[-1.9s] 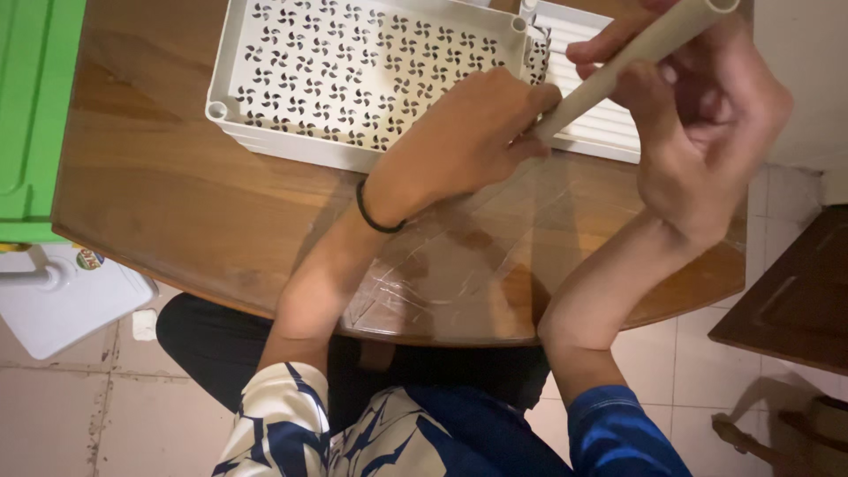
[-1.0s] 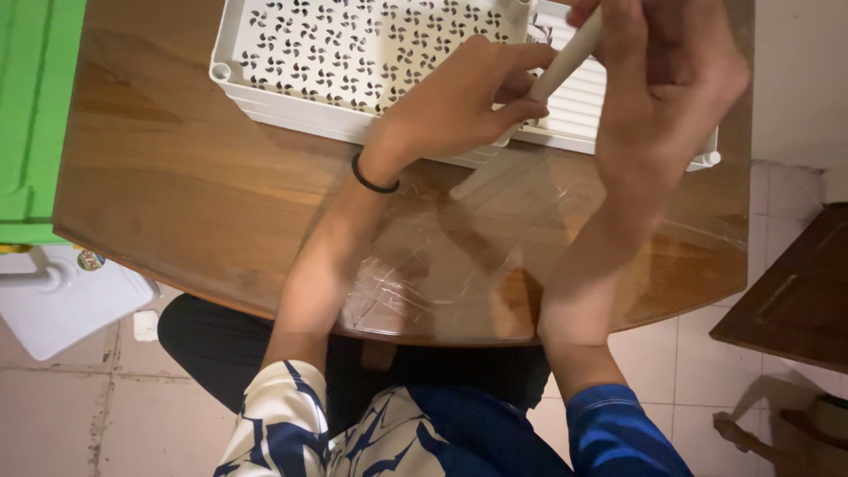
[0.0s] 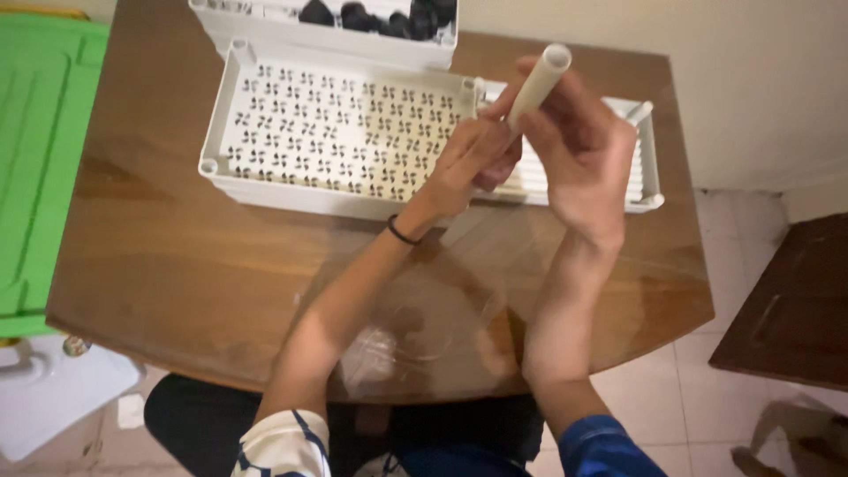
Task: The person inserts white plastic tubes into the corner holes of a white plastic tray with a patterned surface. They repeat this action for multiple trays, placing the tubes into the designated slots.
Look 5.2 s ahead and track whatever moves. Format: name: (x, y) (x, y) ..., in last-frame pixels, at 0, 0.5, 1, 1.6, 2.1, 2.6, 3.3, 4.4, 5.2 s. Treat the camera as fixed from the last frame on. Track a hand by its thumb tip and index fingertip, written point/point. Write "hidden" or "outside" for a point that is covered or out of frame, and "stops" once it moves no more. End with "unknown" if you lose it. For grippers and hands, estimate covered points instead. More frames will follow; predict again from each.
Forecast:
white plastic tube: (527, 103) (535, 103) (520, 114) (527, 111) (544, 108) (535, 128) (521, 105) (535, 114) (526, 124)
left hand: (498, 125)/(495, 168) (506, 119)/(514, 162) (529, 139)/(525, 134) (526, 129)/(527, 155) (533, 127)/(564, 95) (547, 133)/(547, 116) (517, 106)/(535, 137) (550, 123)/(539, 118) (527, 140)/(555, 93)
right hand: (524, 109)/(523, 58) (526, 123)/(547, 58) (555, 130)/(572, 73) (546, 107)/(562, 49) (549, 114)/(543, 84) (594, 104)/(595, 69) (541, 117)/(535, 89) (615, 99)/(616, 110) (528, 126)/(527, 89)

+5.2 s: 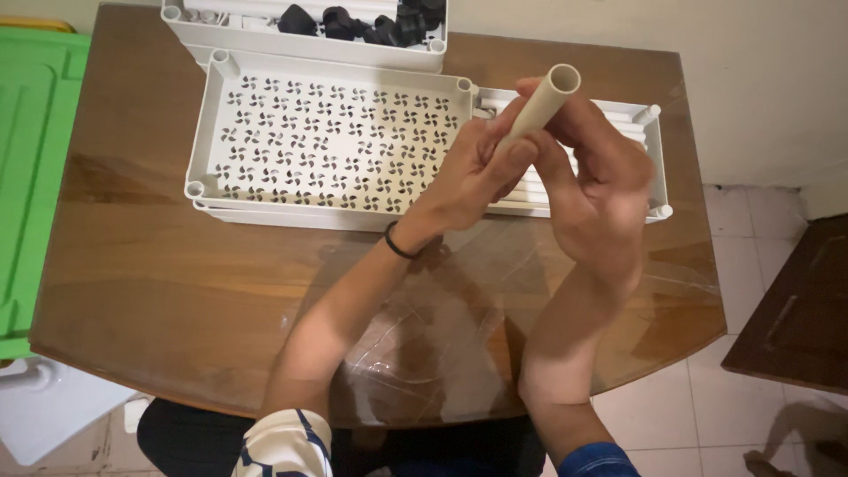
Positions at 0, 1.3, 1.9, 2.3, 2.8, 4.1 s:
white plastic tube: (525, 127) (522, 125) (532, 93) (532, 97) (548, 80) (522, 125)
left hand: (526, 144)/(557, 91) (511, 120)/(561, 93) (527, 130)/(532, 137) (522, 129)/(521, 169) (521, 122)/(519, 176) (448, 216)/(449, 204)
right hand: (526, 131)/(526, 91) (538, 127)/(583, 53) (546, 116)/(568, 49) (545, 118)/(553, 66) (549, 114)/(563, 55) (487, 174)/(489, 145)

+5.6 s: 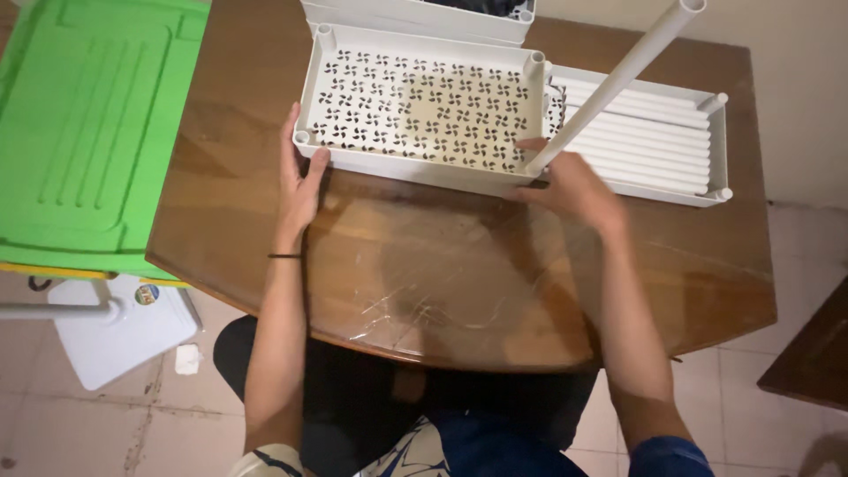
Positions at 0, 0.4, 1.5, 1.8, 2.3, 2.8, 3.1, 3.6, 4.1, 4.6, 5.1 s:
white plastic tray with pinwheel pattern: (421, 109) (420, 117) (417, 124) (417, 124) (417, 124) (417, 124) (417, 124) (417, 124) (417, 124) (403, 127) (326, 185)
white plastic tube: hidden hidden hidden hidden (642, 193) (633, 188) (636, 186) (651, 177) (598, 223) (539, 236) (537, 229)
left hand: (326, 149)/(296, 108) (327, 150)/(299, 115) (349, 171)/(330, 151) (531, 252)/(546, 232) (580, 207)/(572, 177) (586, 189)/(582, 173) (588, 186)/(586, 172) (628, 195)/(645, 169) (312, 127)/(259, 99) (295, 165)/(303, 138) (325, 285)/(281, 280)
right hand: (511, 197)/(521, 143) (497, 190)/(543, 132) (534, 197)/(547, 153) (604, 177)/(595, 162) (603, 179)/(606, 171) (601, 183)/(599, 174) (603, 182)/(597, 175) (620, 171)/(623, 156) (601, 194)/(603, 182) (520, 206)/(520, 191) (521, 211)/(517, 188)

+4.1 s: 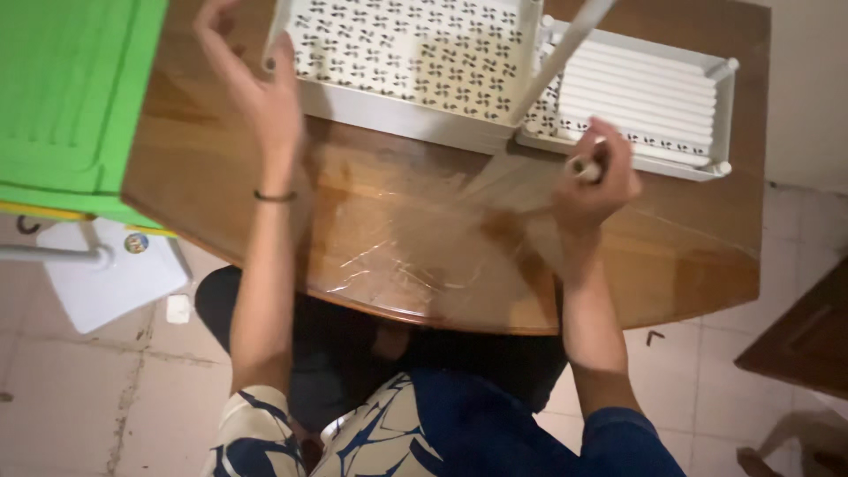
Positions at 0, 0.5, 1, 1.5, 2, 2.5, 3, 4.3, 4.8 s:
white plastic tray with pinwheel pattern: (404, 56) (387, 54) (299, 111) (339, 109) (331, 108) (319, 102) (338, 99) stops
white plastic tube: (587, 168) (523, 179) (521, 173) (519, 175) (533, 161) (609, 149) (664, 43) (552, 10) (550, 12)
left hand: (286, 46)/(226, 7) (270, 91)/(280, 62) (299, 222)/(252, 214) (394, 241)/(398, 223) (456, 146)/(454, 124) (436, 136)/(404, 117) (465, 148)/(477, 125) (492, 116)/(502, 99) (486, 116)/(501, 103)
right hand: (593, 136)/(595, 121) (505, 146)/(506, 128) (507, 153)/(503, 125) (503, 143)/(504, 130) (526, 158)/(532, 136) (602, 135)/(609, 119) (694, 23)/outside (554, 9)/outside (542, 21)/outside

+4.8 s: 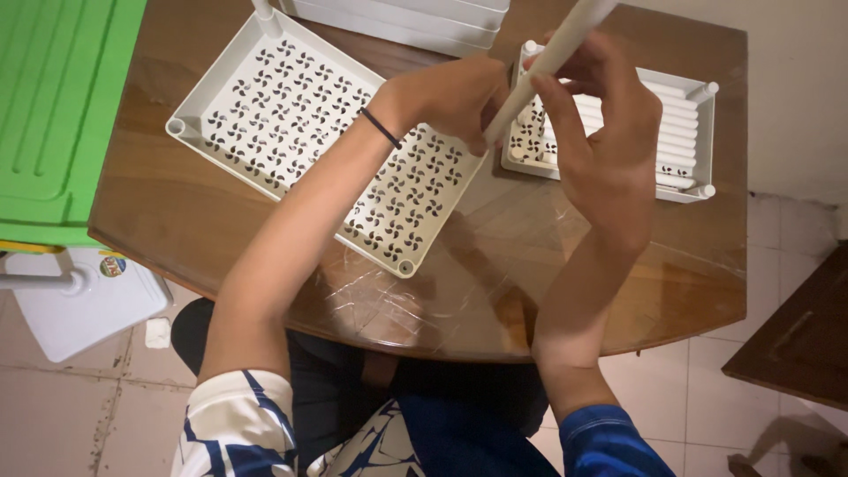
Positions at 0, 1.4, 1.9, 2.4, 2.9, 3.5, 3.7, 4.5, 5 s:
white plastic tube: (543, 66) (562, 39) (544, 48) (544, 71) (519, 70) (520, 86) (520, 82) (559, 53) (517, 66)
left hand: (477, 152)/(492, 138) (482, 150)/(486, 128) (494, 159)/(510, 129) (546, 34)/(573, 2) (598, 25)/(547, 59) (601, 56)/(570, 54) (605, 45)/(583, 49) outside/(594, 28) (602, 0)/(555, 35)
right hand: (535, 76)/(556, 43) (536, 78)/(544, 39) (518, 92)/(539, 37) (490, 164)/(522, 138) (452, 169)/(486, 124) (461, 176)/(467, 131) (456, 169)/(475, 128) (454, 162)/(478, 122) (449, 165)/(480, 117)

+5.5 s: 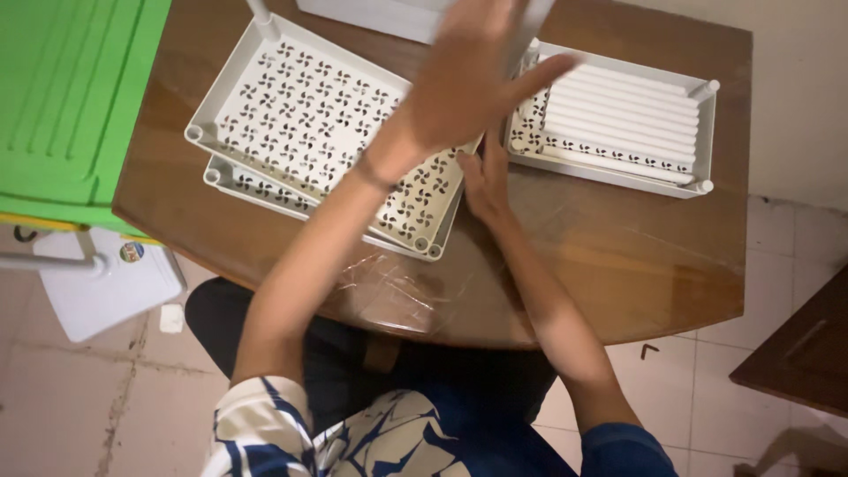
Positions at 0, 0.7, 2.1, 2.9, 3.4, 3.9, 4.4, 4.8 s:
white plastic tray with pinwheel pattern: (338, 133) (325, 159) (335, 174) (343, 168) (357, 166) (359, 162) (357, 156) (358, 152)
white plastic tube: (519, 42) (519, 42) (519, 42) (525, 41) (562, 8) (558, 8) (549, 9) (551, 11)
left hand: (550, 64)/(526, 13) (207, 162)/(209, 161) (212, 195)/(198, 180) (503, 134)/(515, 114) (492, 137)/(505, 119) (486, 143)/(503, 119) (488, 144)/(505, 120) (494, 138)/(507, 118)
right hand: (461, 155)/(476, 106) (473, 152)/(478, 117) (475, 153)/(473, 129) (512, 141)/(528, 110) outside outside outside outside

